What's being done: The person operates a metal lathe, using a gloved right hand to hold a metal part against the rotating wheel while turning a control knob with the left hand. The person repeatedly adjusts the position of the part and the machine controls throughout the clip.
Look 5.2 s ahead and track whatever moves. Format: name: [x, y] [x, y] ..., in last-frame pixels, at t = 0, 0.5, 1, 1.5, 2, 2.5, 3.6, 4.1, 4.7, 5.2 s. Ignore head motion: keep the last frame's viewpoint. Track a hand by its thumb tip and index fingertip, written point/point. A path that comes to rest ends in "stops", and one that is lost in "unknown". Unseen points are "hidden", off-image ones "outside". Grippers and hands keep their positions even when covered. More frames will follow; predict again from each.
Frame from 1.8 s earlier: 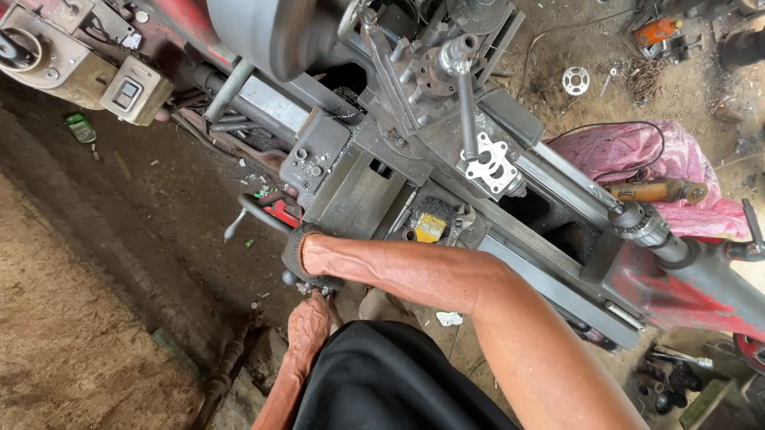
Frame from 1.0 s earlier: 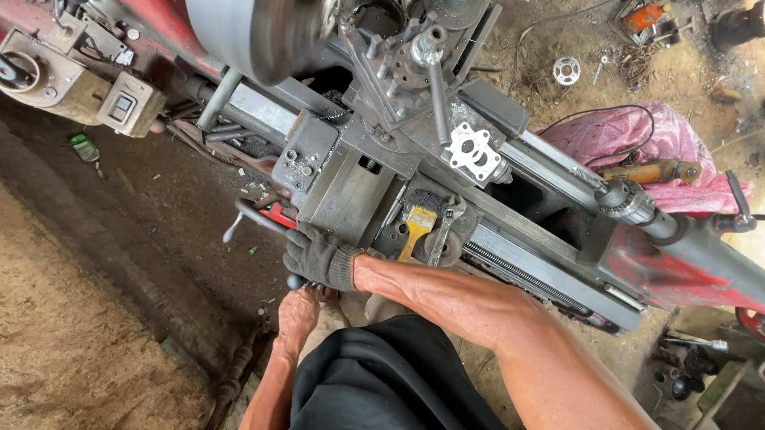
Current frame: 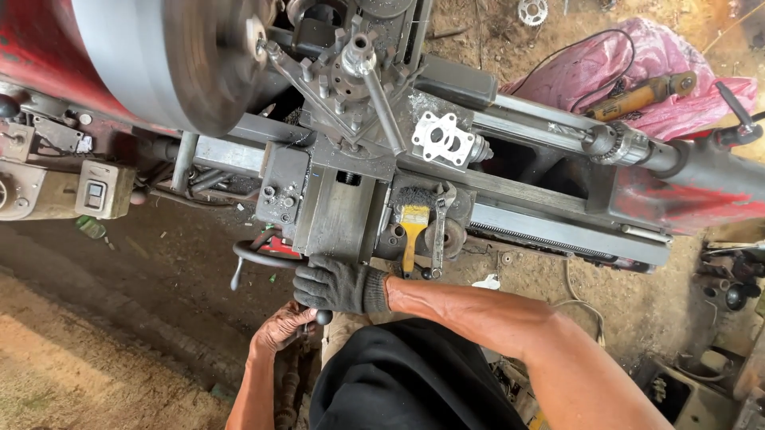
left hand: [317, 311]/[319, 303] [331, 302]/[325, 298] [337, 306]/[312, 293] [330, 315]/[296, 314] [329, 319]/[297, 319] [327, 321]/[302, 323] [310, 309]/[328, 320] [305, 311]/[327, 316] [307, 314]/[322, 317] [314, 314]/[317, 314]
right hand: [314, 293]/[295, 291] [313, 302]/[294, 294] [322, 317]/[308, 299] [325, 309]/[300, 295] [314, 295]/[303, 294] [305, 289]/[308, 290] [319, 310]/[299, 304] stops

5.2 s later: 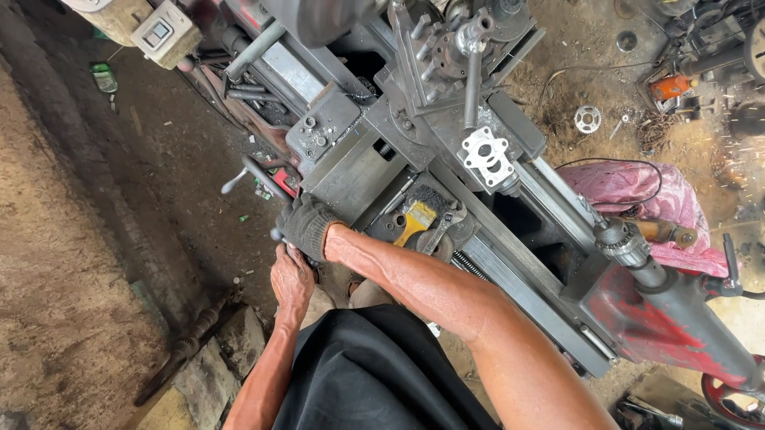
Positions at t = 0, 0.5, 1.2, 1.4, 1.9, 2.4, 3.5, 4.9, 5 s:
left hand: [291, 248]/[292, 251] [295, 249]/[292, 252] [297, 248]/[292, 251] [300, 248]/[293, 249] [302, 251]/[292, 254] [304, 251]/[294, 250] [293, 247]/[304, 238] [320, 257]/[283, 218] [321, 260]/[282, 225]
right hand: [294, 243]/[290, 225] [296, 243]/[290, 225] [298, 227]/[298, 224] [293, 225]/[296, 224] [293, 234]/[288, 224] [298, 246]/[290, 226] [338, 228]/[338, 193] [406, 105]/[441, 118] [409, 106]/[449, 123]

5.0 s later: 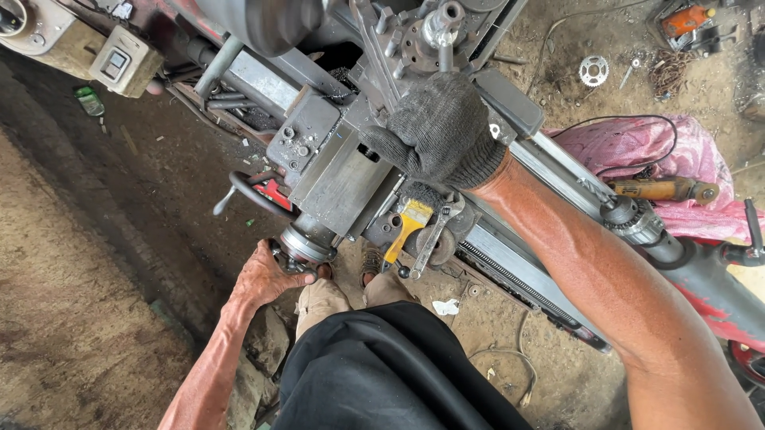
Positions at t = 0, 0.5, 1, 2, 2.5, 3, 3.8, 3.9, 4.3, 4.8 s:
left hand: [315, 279]/[273, 245] [319, 278]/[270, 248] [324, 278]/[267, 249] [314, 274]/[263, 252] [302, 266]/[280, 275] [299, 269]/[286, 259] [300, 282]/[280, 251] [301, 284]/[280, 252] [301, 285]/[282, 256] [282, 252]/[281, 259]
right hand: [366, 133]/[416, 141] [366, 130]/[410, 139] [370, 132]/[405, 135] [367, 135]/[395, 138] [362, 133]/[401, 138] [362, 132]/[407, 140] [359, 131]/[408, 145] [362, 130]/[412, 144] [363, 131]/[411, 142] [368, 133]/[397, 133]

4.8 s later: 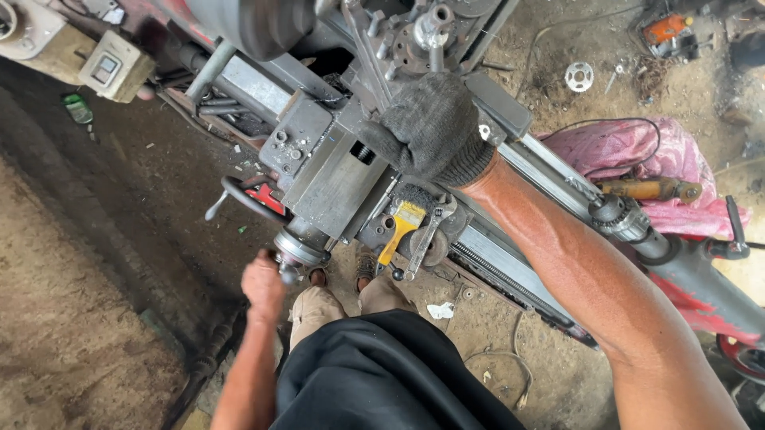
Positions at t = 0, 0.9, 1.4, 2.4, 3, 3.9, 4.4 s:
left hand: [274, 257]/[273, 264] [251, 285]/[262, 277] [248, 194]/[238, 191] [274, 279]/[260, 279] [311, 284]/[300, 291] [302, 282]/[295, 290] [292, 280]/[293, 289]
right hand: [360, 131]/[387, 133] [345, 136]/[391, 148] [340, 120]/[380, 138] [341, 130]/[368, 135] [343, 125]/[369, 127] [355, 126]/[398, 142] [354, 125]/[396, 138]

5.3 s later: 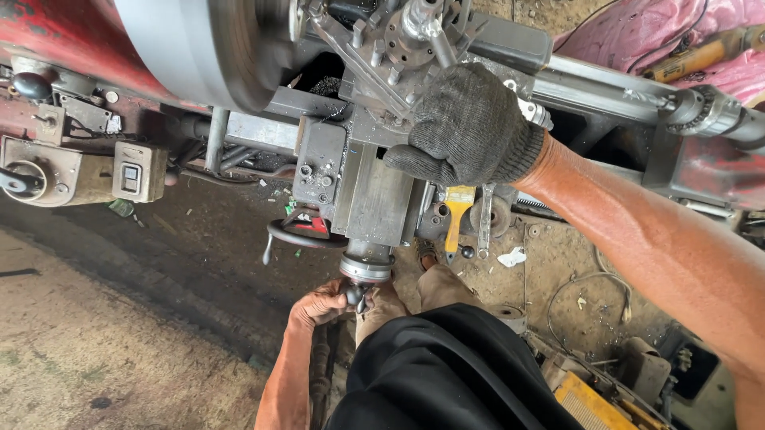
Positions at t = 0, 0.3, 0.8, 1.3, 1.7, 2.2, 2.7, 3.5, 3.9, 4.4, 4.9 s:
cross-slide ball crank with silver dial: [361, 284] [357, 287] [357, 285] [356, 293] [357, 297] [380, 313] [407, 314] [408, 321] [409, 330] [409, 337] [391, 335]
left hand: [345, 301]/[370, 285] [353, 304]/[367, 283] [361, 305]/[368, 281] [370, 309]/[352, 273] [376, 310]/[347, 277] [388, 309]/[344, 282] [396, 306]/[344, 291] [397, 300]/[337, 291] [399, 298]/[341, 295] [373, 299]/[330, 288] [372, 295]/[371, 304]
right hand: [387, 158]/[438, 146] [384, 160]/[435, 147] [382, 158]/[434, 142] [387, 156]/[432, 142] [391, 156]/[431, 144] [401, 162]/[442, 149] [408, 166]/[457, 154] [413, 170]/[464, 162] [408, 174]/[462, 164] [410, 175]/[458, 160] [406, 175]/[451, 164]

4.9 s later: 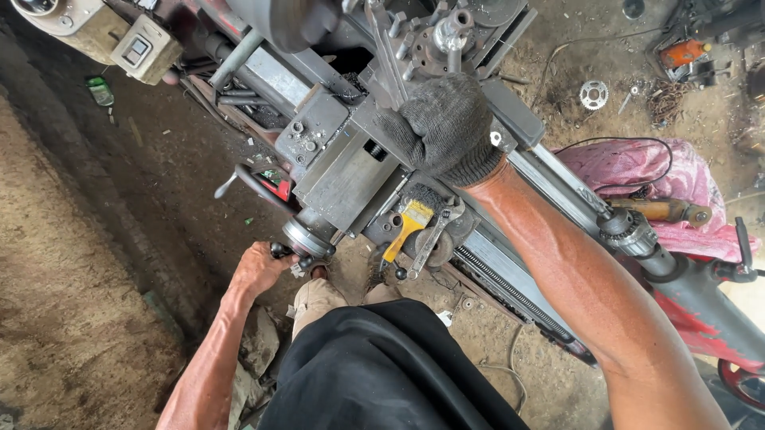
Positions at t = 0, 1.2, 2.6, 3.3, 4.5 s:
left hand: [298, 257]/[293, 265] [297, 258]/[285, 257] [299, 271]/[281, 243] [311, 269]/[284, 250] [320, 272]/[282, 250]

